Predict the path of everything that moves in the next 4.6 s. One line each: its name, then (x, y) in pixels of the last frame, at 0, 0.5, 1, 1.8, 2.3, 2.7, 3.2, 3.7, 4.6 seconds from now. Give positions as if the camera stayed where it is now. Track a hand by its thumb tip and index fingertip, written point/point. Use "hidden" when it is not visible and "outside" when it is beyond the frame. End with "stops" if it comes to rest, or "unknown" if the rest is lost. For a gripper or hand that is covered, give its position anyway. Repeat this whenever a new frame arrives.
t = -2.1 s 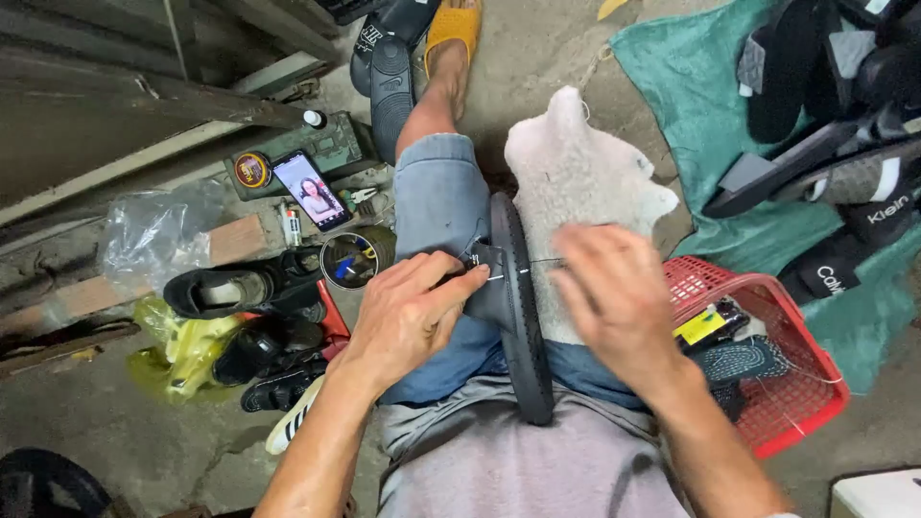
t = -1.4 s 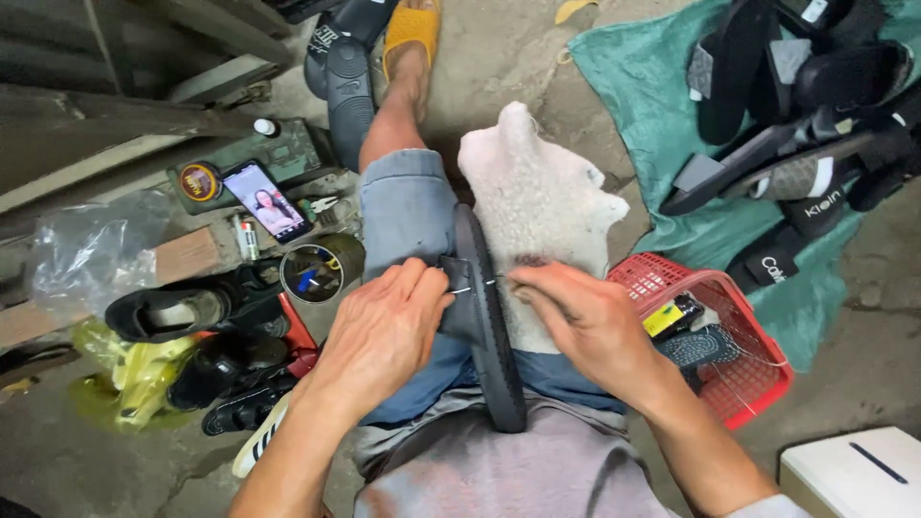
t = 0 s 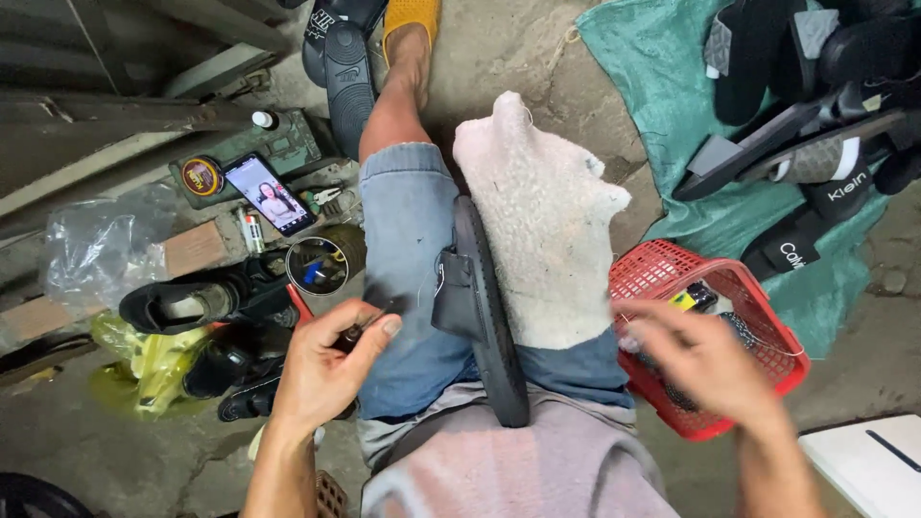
black slide sandal: (485, 308) (485, 308) (487, 311) (481, 304) (483, 304) (490, 304) (488, 303) (485, 299) (480, 288)
wooden-handled stitching awl: (354, 334) (456, 345) (428, 310) (386, 408) (455, 415) (447, 382) (436, 338) (432, 330) hidden
black thread: hidden (545, 288) (548, 282) (553, 273) (589, 274) (598, 278) stops
left hand: (394, 322)/(387, 339) (454, 329)/(452, 333) (433, 277)/(443, 271) (426, 397)/(436, 399) (462, 408)/(489, 393) (476, 399)/(489, 396) (421, 375)/(438, 331) (403, 370)/(439, 321) (406, 346)/(462, 297)
right hand: (635, 328)/(613, 312) (595, 297)/(593, 270) (506, 301)/(496, 274) (634, 283)/(622, 275) (516, 311)/(506, 278) (525, 330)/(511, 300) (475, 337)/(506, 283) (471, 337)/(505, 286) (461, 333)/(500, 283)

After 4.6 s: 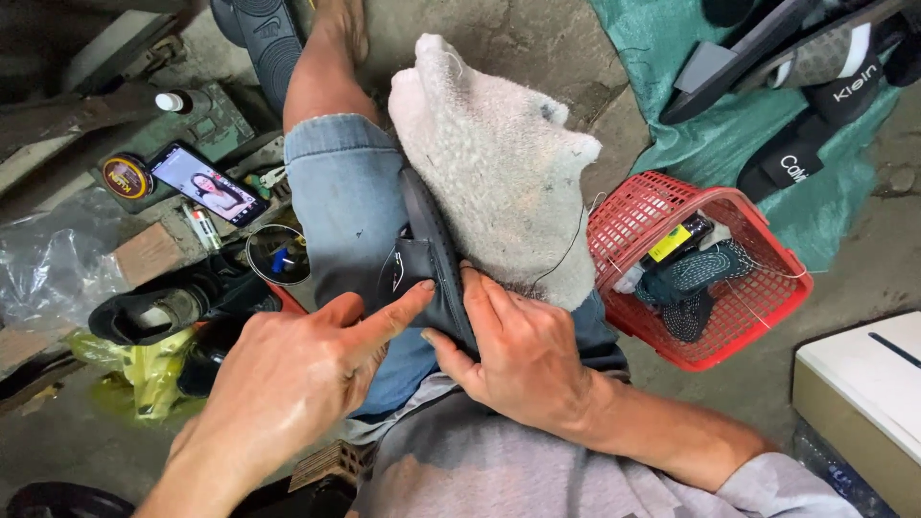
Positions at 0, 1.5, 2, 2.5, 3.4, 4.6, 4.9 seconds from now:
black slide sandal: (439, 281) (435, 307) (441, 310) (433, 309) (436, 299) (443, 293) (443, 293)
wooden-handled stitching awl: hidden (369, 310) (391, 299) (399, 292) (345, 319) (368, 325) (368, 336)
black thread: (568, 250) (527, 221) (494, 245) (457, 271) (557, 233) (530, 279) (500, 276)
left hand: (369, 351)/(423, 288) (376, 314)/(368, 309) (396, 308)/(380, 313) (424, 313)/(394, 299) (417, 338)/(338, 333) (409, 307)/(399, 311) (405, 317)/(392, 328)
right hand: (425, 332)/(462, 270) (639, 177)/(649, 152) (516, 370)/(506, 366) (463, 290)/(436, 265) (482, 281)/(460, 276) (652, 309)/(638, 332) (563, 297)/(539, 296)

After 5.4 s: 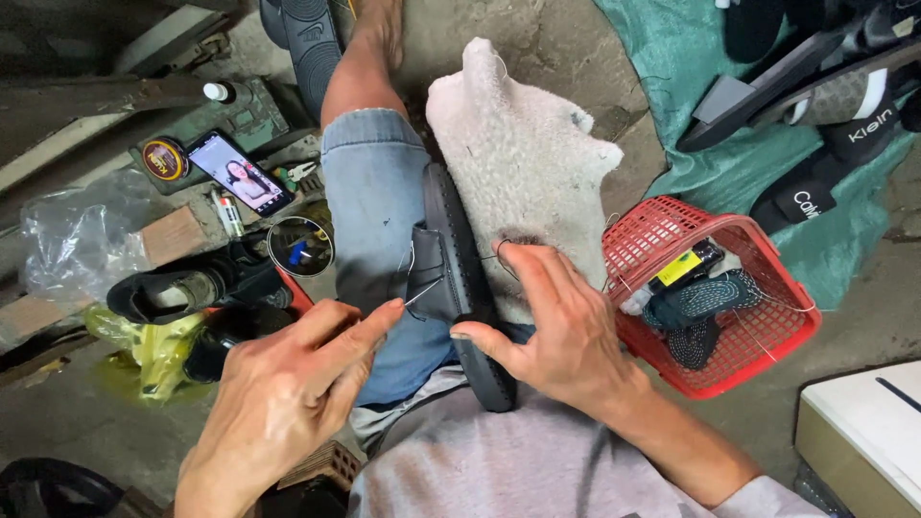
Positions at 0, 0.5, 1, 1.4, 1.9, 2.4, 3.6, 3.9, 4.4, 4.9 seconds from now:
wooden-handled stitching awl: (397, 308) (398, 304) (421, 283) (438, 267) (406, 282) (405, 282) (377, 297) (358, 310) (364, 313) (365, 305)
black thread: (499, 256) (494, 269) (585, 294) (585, 294) (623, 224) hidden hidden (575, 258) (573, 265) (570, 276)
left hand: (355, 348)/(396, 301) (359, 350)/(399, 298) (390, 318)/(434, 275) (412, 291)/(442, 270) (399, 293)/(388, 297) (395, 294)/(386, 300) (433, 299)/(354, 315) (417, 313)/(335, 329) (402, 304)/(338, 340) (395, 284)/(398, 248)
right hand: (457, 330)/(500, 246) (453, 329)/(493, 283) (447, 326)/(482, 288) (440, 330)/(477, 286) (684, 191)/(665, 184) (499, 260)/(504, 251) (494, 281)/(469, 271) (474, 293)/(464, 266) (480, 302)/(472, 286) (478, 300)/(475, 285)

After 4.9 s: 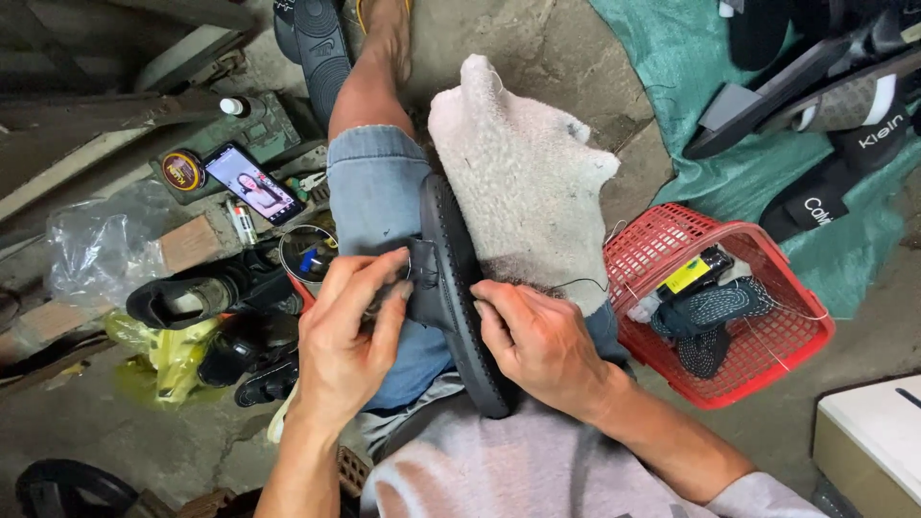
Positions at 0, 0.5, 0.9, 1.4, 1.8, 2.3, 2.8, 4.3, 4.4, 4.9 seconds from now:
wooden-handled stitching awl: (371, 309) (373, 319) (384, 339) (393, 311) (398, 310) (414, 297) hidden (413, 287) stops
black thread: (573, 282) (516, 367) (584, 293) (503, 258) (502, 241) (509, 260) (509, 260) (491, 245) (499, 234) (536, 183)
left hand: (400, 289)/(404, 254) (406, 306)/(406, 307) (416, 317)/(419, 320) (378, 345)/(390, 300) (363, 350)/(398, 305) (368, 344)/(421, 290) (408, 299)/(448, 275) (432, 310)/(405, 291) stops
right hand: (482, 306)/(479, 291) (535, 400)/(528, 394) (563, 360)/(558, 367) (487, 315)/(524, 250) (448, 328)/(516, 227) (458, 324)/(483, 289) (455, 317)/(481, 289) (503, 252)/(499, 220) (488, 233)/(479, 195) (674, 164)/(667, 150)

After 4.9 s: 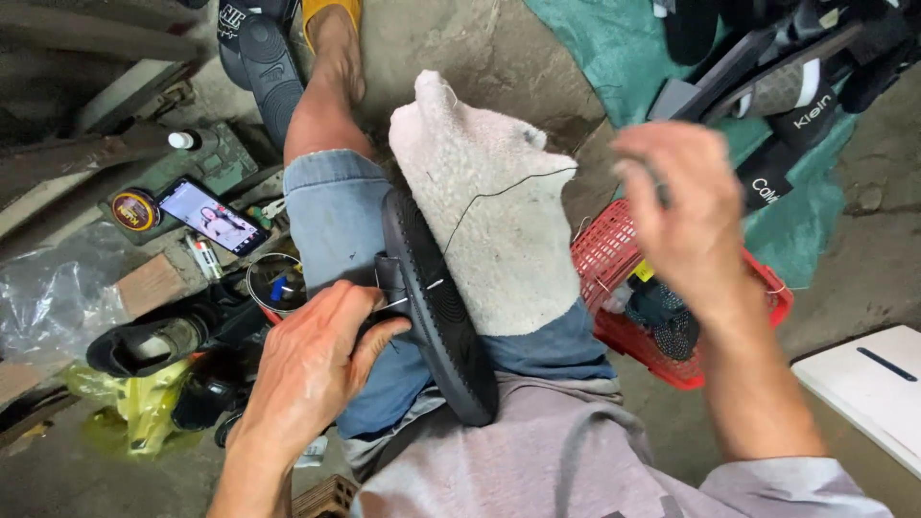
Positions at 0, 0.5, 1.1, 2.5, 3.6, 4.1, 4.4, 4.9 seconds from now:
black slide sandal: (435, 305) (435, 305) (450, 333) (450, 333) (434, 309) (432, 308) (434, 310) (428, 317)
wooden-handled stitching awl: (380, 308) (379, 310) (411, 300) (411, 300) (381, 309) (305, 362) (292, 392) (320, 361)
black thread: (497, 191) (492, 210) (485, 235) (486, 251) (534, 228) (530, 237) (380, 308) (367, 291)
left hand: (403, 327)/(376, 313) (406, 326)/(376, 313) (427, 240)/(438, 229) (460, 253)/(459, 263) (400, 322)/(372, 323) (377, 357)/(280, 385) (355, 386)/(281, 401) (346, 343)/(347, 311)
right hand: (623, 161)/(616, 149) (502, 279)/(504, 264) (553, 238)/(519, 208) (519, 271)/(504, 274) (456, 308)/(442, 274) (451, 303)/(441, 256) (487, 344)/(466, 342) (488, 362)/(467, 329)

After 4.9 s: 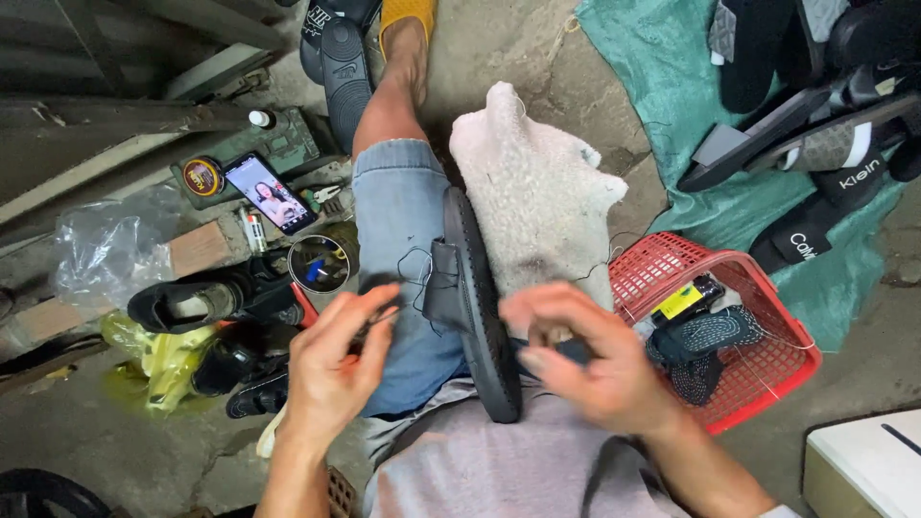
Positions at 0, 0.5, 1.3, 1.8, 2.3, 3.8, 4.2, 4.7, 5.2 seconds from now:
wooden-handled stitching awl: (363, 331) (413, 393) (426, 309) (442, 351) (459, 395) (433, 336) (434, 336) hidden hidden
black thread: (414, 273) (578, 284) (588, 285) (550, 276) (564, 264) (564, 278) stops
left hand: (388, 319)/(395, 289) (451, 371)/(425, 398) (436, 299)/(433, 293) (445, 372)/(444, 376) (496, 384)/(467, 404) (412, 376)/(438, 327) (411, 375)/(439, 331) (422, 369)/(452, 307) (407, 351)/(463, 303)
right hand: (525, 353)/(510, 319) (465, 343)/(493, 262) (474, 350)/(497, 280) (626, 278)/(612, 287) (515, 314)/(505, 269) (472, 344)/(504, 300) (471, 344)/(505, 303) (464, 336)/(504, 293) (467, 338)/(501, 291)

